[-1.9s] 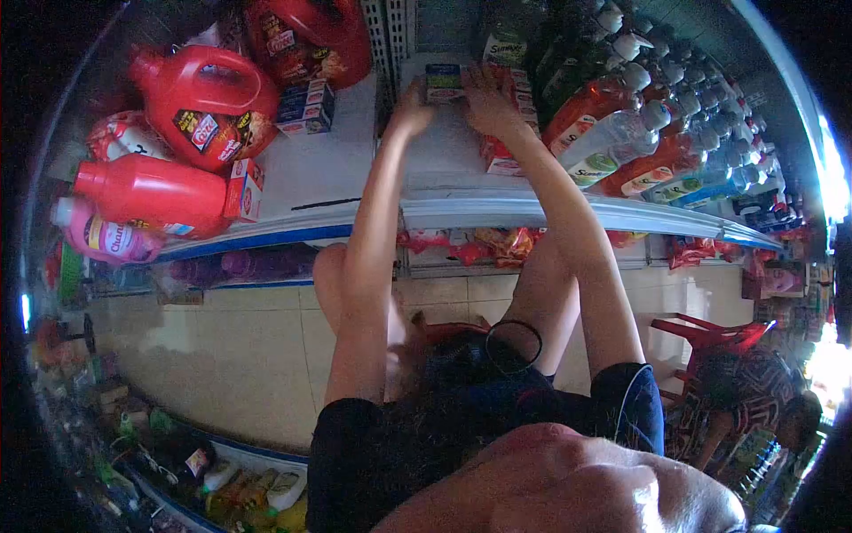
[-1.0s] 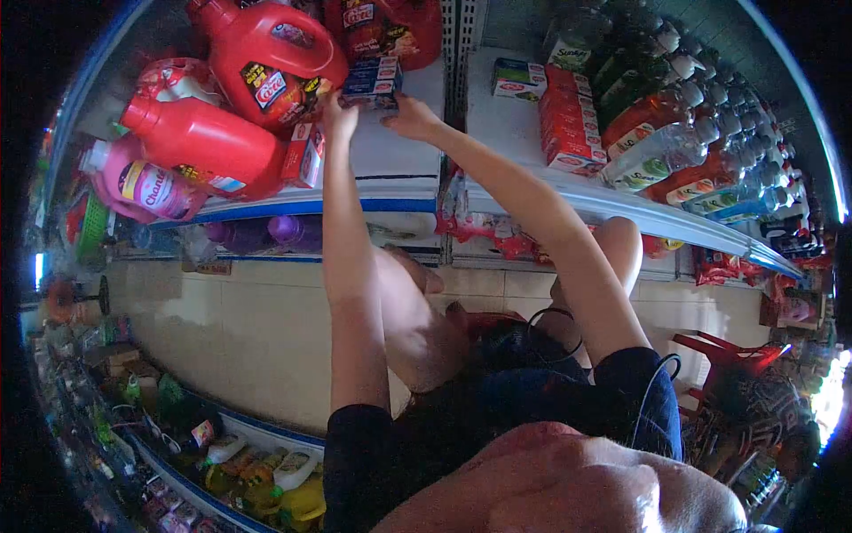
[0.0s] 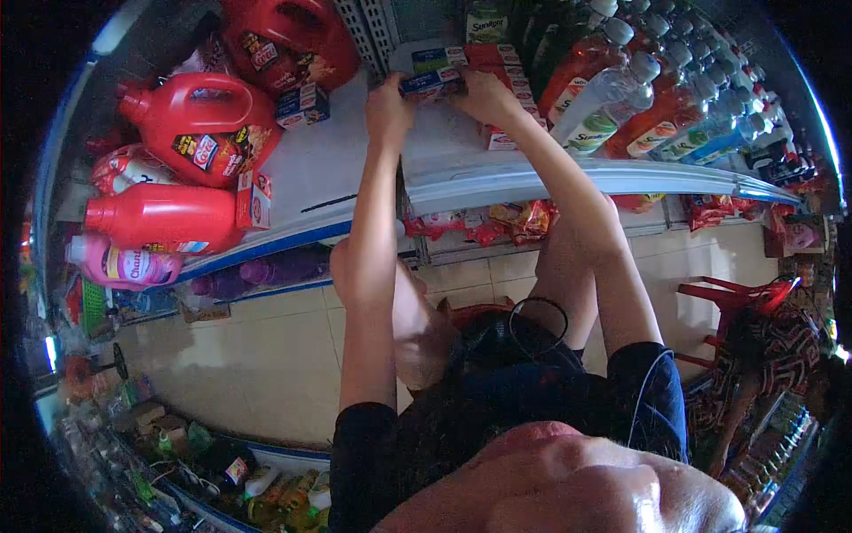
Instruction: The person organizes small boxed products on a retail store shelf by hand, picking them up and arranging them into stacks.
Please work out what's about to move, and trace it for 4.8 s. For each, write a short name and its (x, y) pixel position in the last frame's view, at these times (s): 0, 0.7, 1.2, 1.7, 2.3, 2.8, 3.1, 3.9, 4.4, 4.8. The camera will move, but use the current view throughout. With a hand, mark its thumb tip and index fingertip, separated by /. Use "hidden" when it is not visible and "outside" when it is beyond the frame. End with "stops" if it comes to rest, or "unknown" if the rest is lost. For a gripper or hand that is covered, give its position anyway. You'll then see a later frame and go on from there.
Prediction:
blue soap box stack: (302, 111) (302, 111) (307, 103) (293, 116) (396, 111) (437, 96) stops
blue soap box stack: (298, 96) (298, 96) (298, 96) (298, 96) (298, 96) (298, 96) (298, 96) (313, 104) (302, 111) (327, 115)
left hand: (420, 93)/(407, 78) (428, 91)/(410, 68) (316, 117)/(297, 95) (291, 137)/(272, 111) (383, 121)/(369, 104) (435, 107)/(417, 87) (434, 104)/(417, 86) (316, 110)/(306, 88) (306, 119)/(294, 101) (330, 123)/(316, 106)
right hand: (443, 96)/(455, 82) (442, 97)/(452, 84) (363, 143)/(357, 122) (318, 119)/(309, 94) (418, 111)/(416, 90) (466, 98)/(464, 79) (468, 94)/(465, 73) (326, 111)/(316, 91) (308, 106)/(300, 88) (357, 118)/(340, 108)

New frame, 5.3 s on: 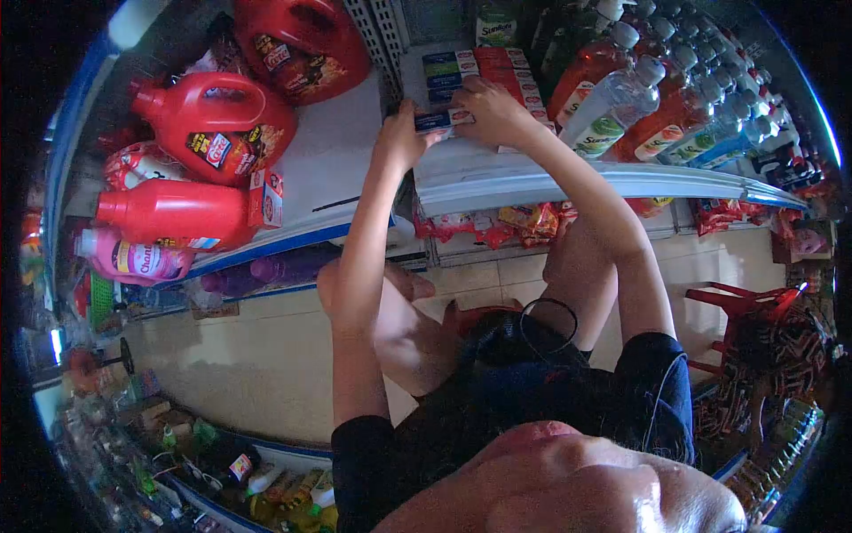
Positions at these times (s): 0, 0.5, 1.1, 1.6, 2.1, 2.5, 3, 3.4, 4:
red soap box stack: (266, 200) (266, 200) (266, 200) (266, 200) (263, 183) (302, 165) (453, 109) (462, 120) (458, 128)
left hand: (440, 137)/(418, 114) (454, 118)/(428, 96) (452, 122)/(424, 97) (299, 145)/(270, 133) (277, 183)/(256, 170) (305, 178)/(288, 155) (440, 124)/(422, 96) (440, 134)/(427, 114) (446, 146)/(422, 124)
right hand: (462, 129)/(456, 102) (480, 116)/(472, 88) (478, 115)/(471, 85) (444, 123)/(454, 97) (459, 98)/(461, 90) (429, 134)/(423, 96) (472, 129)/(471, 94) (478, 136)/(479, 99) (479, 135)/(475, 104)

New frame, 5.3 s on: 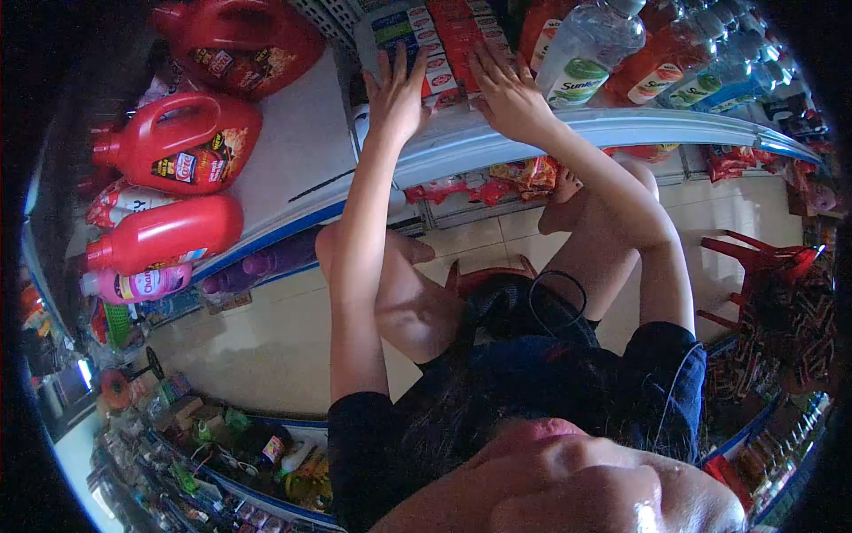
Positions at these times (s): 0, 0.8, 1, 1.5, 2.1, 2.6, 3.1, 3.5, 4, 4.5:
red soap box stack: (435, 88) (435, 88) (435, 88) (435, 88) (435, 88) (435, 88) (435, 88) (435, 88) (435, 88) (416, 96)
left hand: (431, 103)/(424, 49) (431, 105)/(424, 50) (428, 103)/(424, 50) (430, 104)/(423, 51) (429, 104)/(424, 52) (430, 105)/(425, 51) (428, 104)/(424, 49) (428, 104)/(424, 50) (424, 102)/(422, 51) (404, 101)/(381, 75)
right hand: (479, 98)/(474, 56) (468, 106)/(459, 44) (469, 103)/(453, 37) (461, 106)/(447, 40) (442, 49)/(450, 22) (438, 48)/(451, 24) (435, 42)/(443, 19) (434, 25)/outside (433, 30)/(436, 1) (437, 69)/(436, 49)

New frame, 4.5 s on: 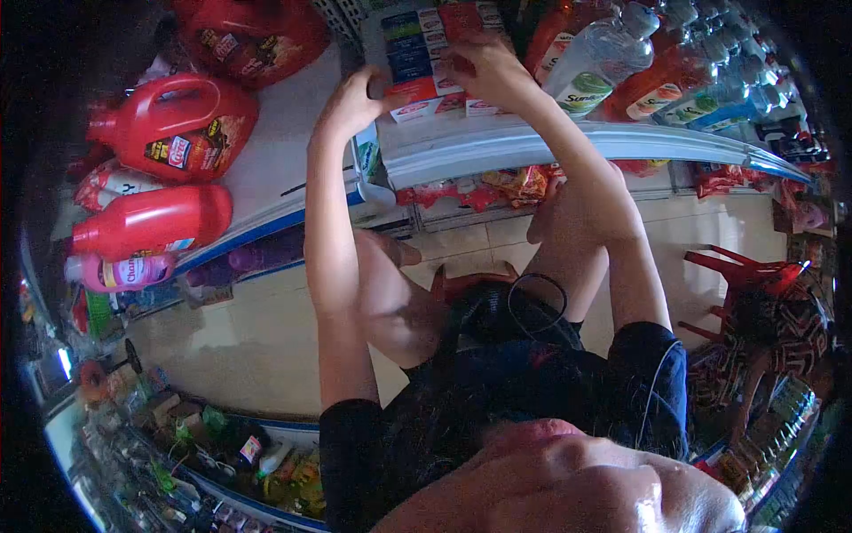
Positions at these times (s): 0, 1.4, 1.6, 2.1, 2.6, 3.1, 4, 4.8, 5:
blue soap box stack: (418, 71) (418, 71) (418, 71) (418, 71) (416, 76) (417, 79) (265, 87) (279, 85) (266, 83)
red soap box stack: (422, 96) (282, 78) (332, 29) (394, 1) stops
left hand: (409, 100)/(387, 73) (286, 95)/(264, 96) (327, 42)/(295, 36) (380, 13)/outside (394, 44)/(386, 32) (402, 104)/(387, 78) (275, 109)/(239, 98) (289, 91)/(269, 76) (336, 73)/(321, 43)
right hand: (445, 72)/(445, 52) (423, 90)/(420, 67) (430, 82)/(425, 58) (435, 85)/(426, 62) (441, 83)/(432, 59) (447, 83)/(438, 56) (278, 82)/(282, 66) (298, 94)/(285, 70) (398, 55)/(395, 39)

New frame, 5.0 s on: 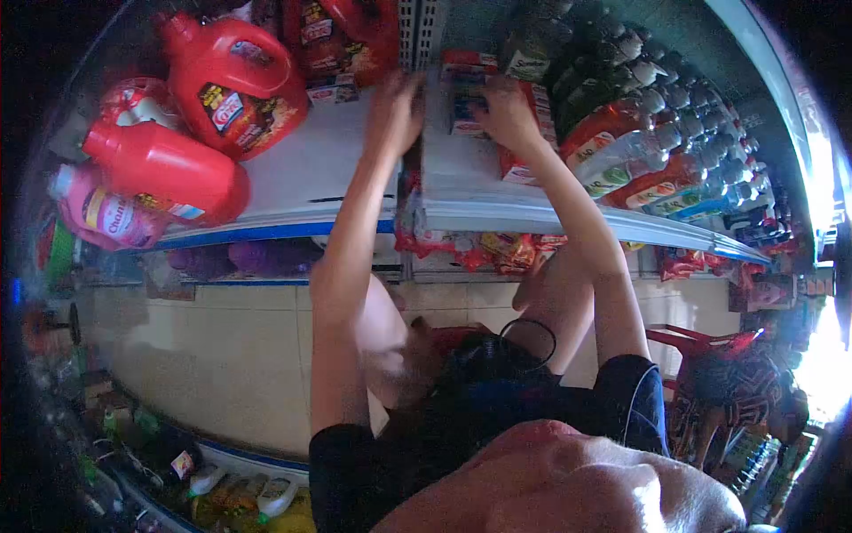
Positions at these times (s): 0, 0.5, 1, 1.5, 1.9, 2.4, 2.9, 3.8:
blue soap box stack: (470, 99) (470, 99) (470, 99) (470, 99) (470, 99) (470, 99) (470, 99) (480, 114)
blue soap box stack: (469, 117) (485, 120) (443, 121) (347, 100) (341, 95) (350, 102) hidden hidden
left hand: (416, 104)/(418, 71) (463, 135)/(466, 107) (420, 122)/(426, 101) (337, 107)/(328, 90) (343, 111)/(313, 87) (349, 111)/(314, 84) (349, 101)/(326, 79) (460, 124)/(457, 98)
right hand: (472, 110)/(471, 95) (510, 135)/(511, 114) (470, 140)/(475, 116) (372, 110)/(376, 88) (350, 100)/(362, 82) (351, 109)/(356, 94) (379, 95)/(383, 79) (500, 122)/(499, 101)

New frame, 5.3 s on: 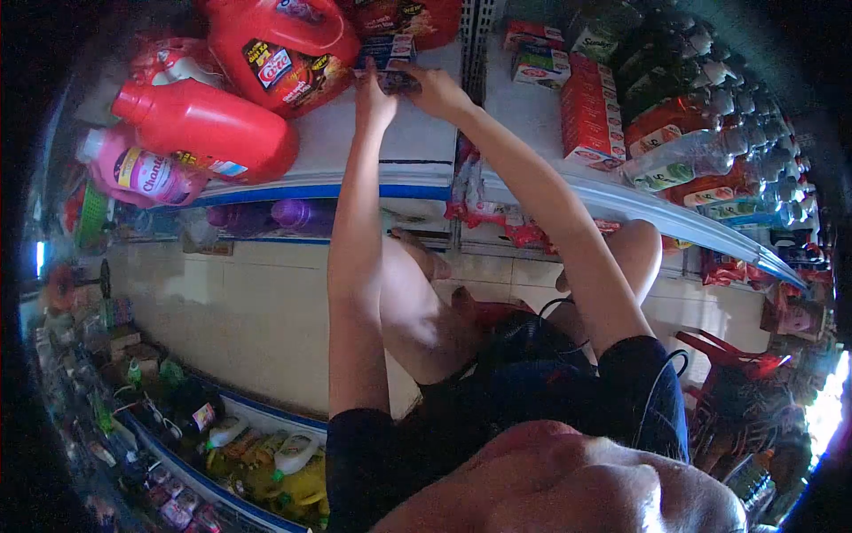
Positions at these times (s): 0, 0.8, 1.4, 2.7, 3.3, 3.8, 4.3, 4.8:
blue soap box stack: (394, 81) (381, 64) stops
green soap box stack: (541, 71) (541, 71) (535, 78) (382, 82) (375, 79) stops
blue soap box stack: (542, 53) (542, 53) (542, 53) (542, 53) (531, 52) (499, 70) (374, 97) (370, 93)
left hand: (399, 89)/(367, 59) (514, 82)/(517, 40) (514, 86)/(522, 61) (369, 85)/(350, 59) (503, 87)/(507, 39) (482, 85)/(475, 59) (371, 106)/(353, 84) (359, 95)/(337, 62)
right hand: (403, 90)/(392, 64) (560, 86)/(563, 68) (559, 88)/(558, 59) (403, 88)/(407, 60) (555, 61)/(554, 46) (509, 78)/(502, 53) (394, 103)/(383, 77) (392, 103)/(385, 73)

